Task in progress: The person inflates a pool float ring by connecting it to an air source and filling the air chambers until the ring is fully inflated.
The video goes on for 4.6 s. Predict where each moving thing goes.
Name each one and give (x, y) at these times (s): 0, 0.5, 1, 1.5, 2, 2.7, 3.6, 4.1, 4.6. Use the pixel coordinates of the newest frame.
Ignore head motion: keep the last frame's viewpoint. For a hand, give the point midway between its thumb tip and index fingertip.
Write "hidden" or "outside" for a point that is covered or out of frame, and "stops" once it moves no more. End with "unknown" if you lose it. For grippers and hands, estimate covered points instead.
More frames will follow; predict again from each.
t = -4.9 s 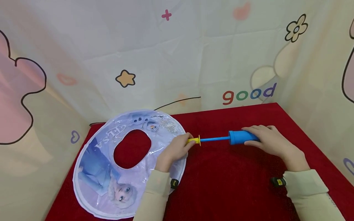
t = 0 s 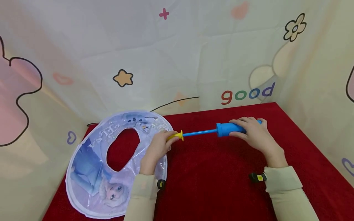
blue hand pump with yellow nozzle: (227, 129) (205, 137) (212, 135) (227, 130) (211, 134) (220, 133) (204, 136) (227, 130) (216, 132)
right hand: (228, 127) (205, 134) (213, 132) (229, 128) (211, 131) (222, 130) (205, 133) (230, 127) (216, 130)

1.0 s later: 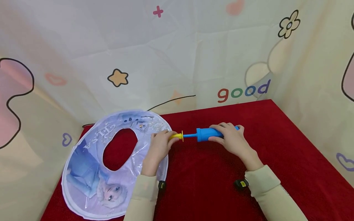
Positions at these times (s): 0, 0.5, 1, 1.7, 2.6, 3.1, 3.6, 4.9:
blue hand pump with yellow nozzle: (209, 134) (223, 128) (207, 132) (217, 132) (201, 135) (224, 128) (212, 130) (219, 130)
right hand: (209, 131) (225, 126) (208, 129) (218, 129) (202, 131) (226, 125) (213, 128) (221, 127)

